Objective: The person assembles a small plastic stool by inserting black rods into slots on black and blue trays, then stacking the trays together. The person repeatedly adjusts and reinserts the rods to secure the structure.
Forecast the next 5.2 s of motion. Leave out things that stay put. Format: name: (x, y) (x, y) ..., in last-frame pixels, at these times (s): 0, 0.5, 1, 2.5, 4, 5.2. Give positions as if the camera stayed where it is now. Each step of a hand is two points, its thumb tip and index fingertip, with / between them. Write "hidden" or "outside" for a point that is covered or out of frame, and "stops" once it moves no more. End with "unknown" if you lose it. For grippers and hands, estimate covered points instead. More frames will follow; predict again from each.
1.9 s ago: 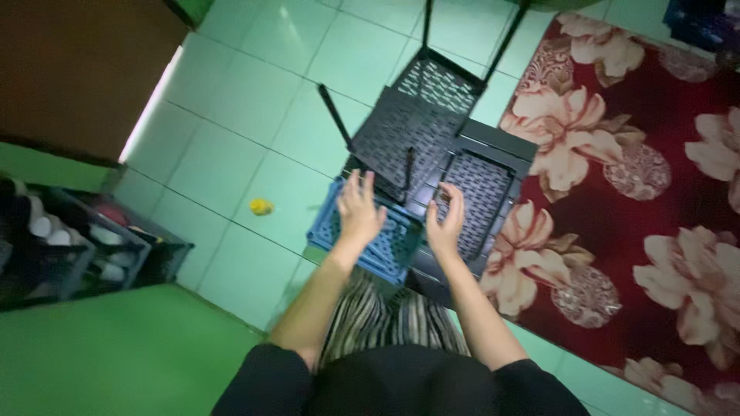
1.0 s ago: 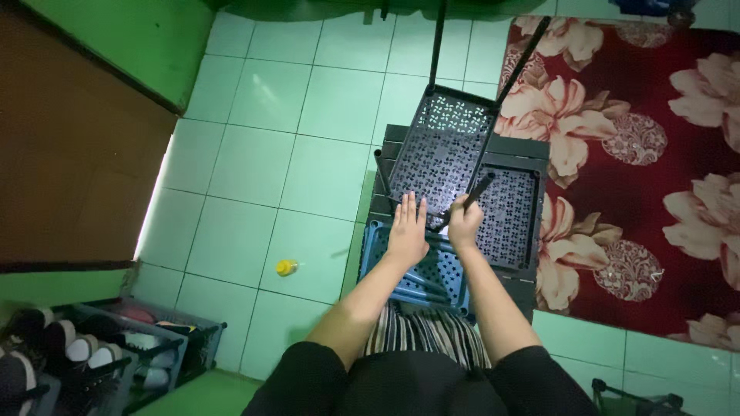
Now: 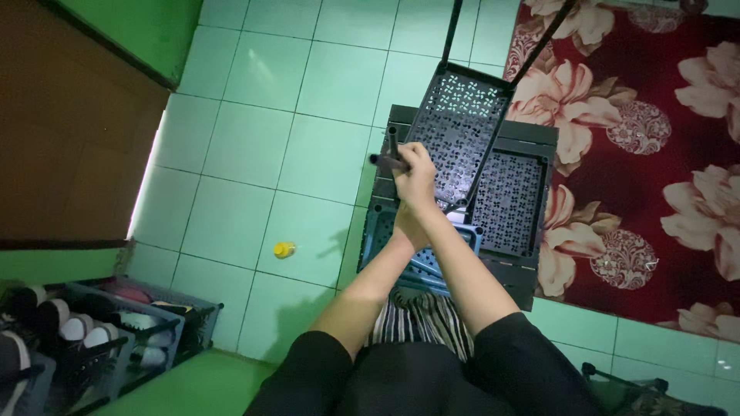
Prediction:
large black perforated tray: (454, 136) (459, 133) (469, 137) (509, 146) (502, 166) (488, 164)
long black rod: (392, 163) (383, 174) (605, 154) (550, 220) stops
long black rod: (393, 148) (394, 149) (569, 158) (509, 231) stops
long black rod: (541, 42) (541, 42) (541, 42) (541, 42) (570, 99) (521, 48)
left hand: (437, 221)/(438, 187) (440, 221)/(439, 194) (428, 226)/(434, 187) (467, 238)/(447, 203) (462, 230)/(435, 224) (466, 227)/(444, 224)
right hand: (394, 162)/(395, 149) (399, 166)/(389, 155) (546, 161)/(552, 163) (504, 252)/(503, 245) (524, 123)/(537, 100) (478, 69)/(480, 52)

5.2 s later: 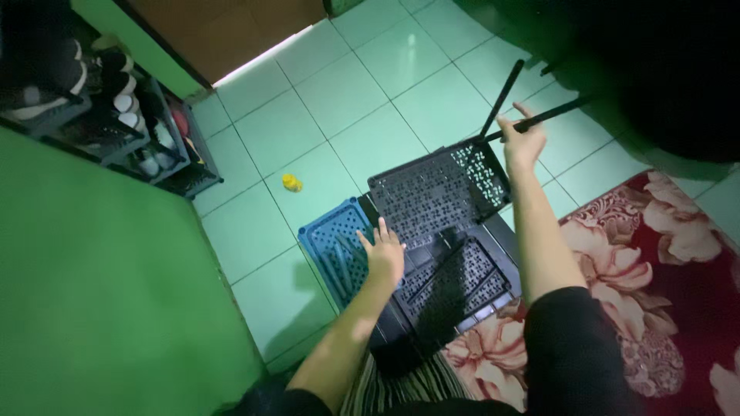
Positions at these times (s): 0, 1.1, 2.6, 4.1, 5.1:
large black perforated tray: (439, 193) (441, 192) (421, 184) (435, 190) (434, 187)
long black rod: (535, 119) (494, 88) (444, 273) (438, 279) (438, 279)
long black rod: (501, 101) (485, 108) (440, 274) (429, 268) (429, 268)
left hand: (403, 246)/(389, 231) (399, 244)/(385, 227) (388, 252)/(370, 234) (367, 200)/(374, 171) (371, 189)/(383, 169)
right hand: (501, 121)/(513, 108) (483, 107)/(483, 105) (426, 279)/(448, 274) (427, 232)/(434, 233) (422, 233)/(424, 234)

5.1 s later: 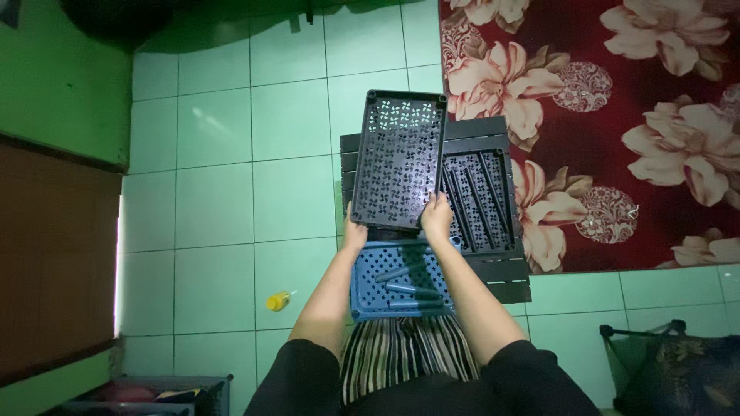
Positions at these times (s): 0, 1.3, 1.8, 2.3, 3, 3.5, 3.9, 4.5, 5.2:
large black perforated tray: (399, 159) (399, 166) (400, 164) (398, 159) (398, 159) (397, 156) (392, 161) (383, 155) (392, 123)
left hand: (365, 214)/(355, 192) (366, 210)/(370, 210) (366, 212)/(369, 212) (356, 233)/(335, 219) (383, 216)/(384, 208) (384, 214)/(384, 205) (380, 216)/(374, 208) (378, 217)/(377, 209) (403, 197)/(385, 189)
right hand: (433, 194)/(433, 193) (432, 198)/(434, 200) (433, 200)/(435, 200) (447, 212)/(438, 201) (426, 227)/(422, 229) (423, 236)/(426, 213) (442, 133)/(448, 115) (421, 119)/(416, 109) (471, 160)/(456, 158)

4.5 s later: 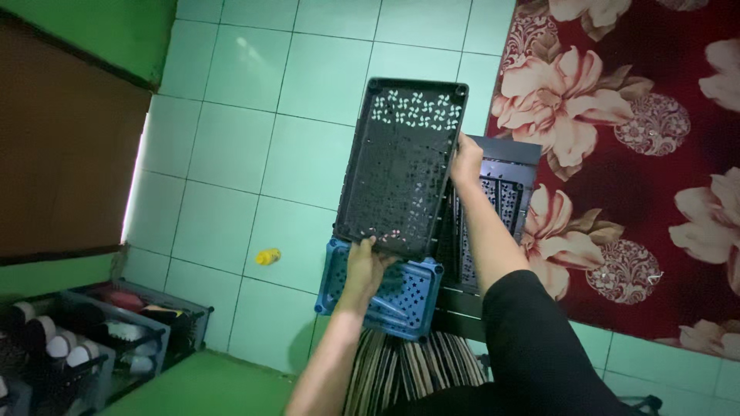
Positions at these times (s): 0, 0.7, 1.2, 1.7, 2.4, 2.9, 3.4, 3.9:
large black perforated tray: (402, 168) (417, 142) (523, 214) (490, 227) stops
short black rod: hidden hidden hidden hidden hidden (412, 244) (471, 227) (481, 228)
left hand: (370, 237)/(373, 226) (399, 230)/(385, 212) (468, 305)/(463, 295) (428, 300)/(428, 290) (346, 245)/(342, 246) (350, 217)/(351, 216) stops
right hand: (455, 142)/(453, 130) (487, 214)/(474, 202) (545, 274)/(562, 260) (519, 279)/(532, 265) (464, 272)/(473, 253) (410, 252)/(409, 247) (478, 253)/(481, 250) (479, 269)/(488, 265)

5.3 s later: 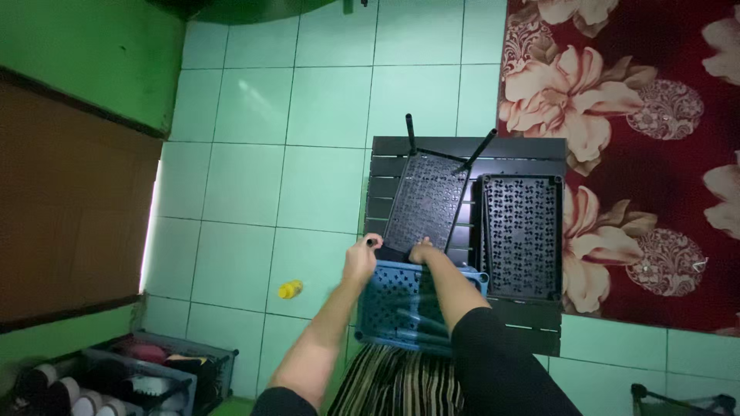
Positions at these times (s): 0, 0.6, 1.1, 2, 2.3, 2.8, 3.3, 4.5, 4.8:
short black rod: (373, 243) (371, 235) (339, 239) (519, 226) (491, 224) stops
short black rod: (480, 150) (480, 150) (480, 150) (480, 150) (480, 150) (469, 148) (451, 167) (526, 227) (524, 210)
short black rod: (410, 134) (410, 134) (410, 134) (410, 134) (410, 134) (410, 134) (384, 145) (392, 138) (395, 134)
small black perforated tray: (425, 205) (425, 204) (424, 202) (444, 204) stops
left hand: (369, 247)/(377, 240) (370, 237)/(375, 231) (337, 231)/(336, 230) (477, 220)/(450, 207) (449, 217)/(412, 208) (400, 163)/(368, 147) (388, 140)/(384, 134) (397, 131)/(395, 127) (403, 128)/(395, 124)
right hand: (408, 255)/(415, 241) (405, 257)/(416, 244) (403, 259)/(415, 243) (516, 258)/(524, 244) (526, 246)/(543, 235) (461, 146)/(481, 132) (449, 166)/(452, 165) (525, 277)/(528, 261) (505, 248)/(506, 234)

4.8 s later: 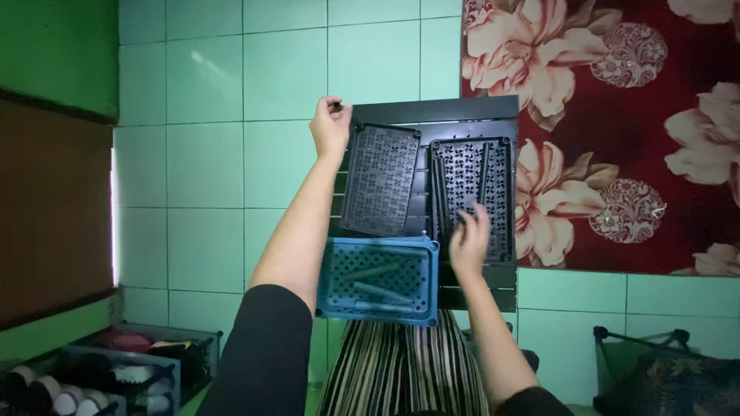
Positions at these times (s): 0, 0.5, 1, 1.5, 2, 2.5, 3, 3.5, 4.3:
short black rod: (340, 111) (335, 110) (330, 110) (363, 78) (478, 68) (551, 62) stops
small black perforated tray: (380, 180) (375, 180) (377, 178) (374, 179) (375, 178) (397, 197) stops
left hand: (345, 106)/(336, 102) (334, 107)/(336, 99) (326, 111)/(330, 102) (279, 100)/(286, 109) (330, 181)/(330, 190) (406, 209)/(378, 189) (556, 227)/(520, 193) (585, 218)/(549, 189) (631, 191)/(590, 174)
right hand: (460, 227)/(460, 213) (386, 216)/(389, 196) (387, 217)/(389, 197) (389, 214)/(389, 196) (388, 213)/(389, 193) (448, 197)/(449, 181) (554, 230)/(567, 200) (592, 212)/(602, 178) (631, 167)/(626, 141)

